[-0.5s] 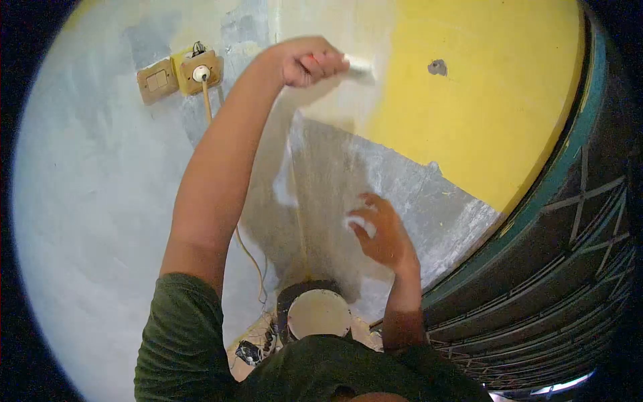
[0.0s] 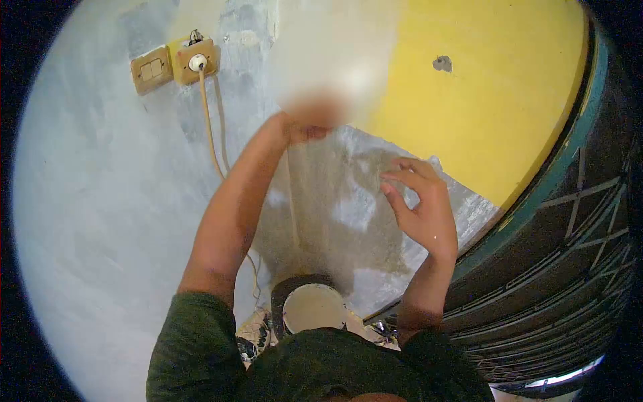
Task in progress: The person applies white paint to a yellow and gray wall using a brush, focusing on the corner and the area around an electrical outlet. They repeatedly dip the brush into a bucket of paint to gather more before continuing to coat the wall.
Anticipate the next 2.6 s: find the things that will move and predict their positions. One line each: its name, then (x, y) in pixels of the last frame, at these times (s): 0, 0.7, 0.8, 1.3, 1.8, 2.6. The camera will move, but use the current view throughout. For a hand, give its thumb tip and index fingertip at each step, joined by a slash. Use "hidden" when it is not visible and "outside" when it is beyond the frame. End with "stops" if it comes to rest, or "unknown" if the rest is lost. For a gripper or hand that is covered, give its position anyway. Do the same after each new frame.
paintbrush with white-coated bristles: (344, 92) (353, 57) (348, 75) (337, 80) (327, 85) (321, 281)
left hand: (338, 93)/(338, 113) (343, 60)/(343, 76) (336, 79)/(337, 97) (314, 145)/(315, 154) (317, 88)/(322, 102) (319, 284)/(325, 292)
right hand: (389, 187)/(391, 175) (353, 217)/(354, 208) (351, 221)/(351, 213) (341, 242)/(342, 236) (341, 255)/(343, 250) (319, 303)/(317, 308)

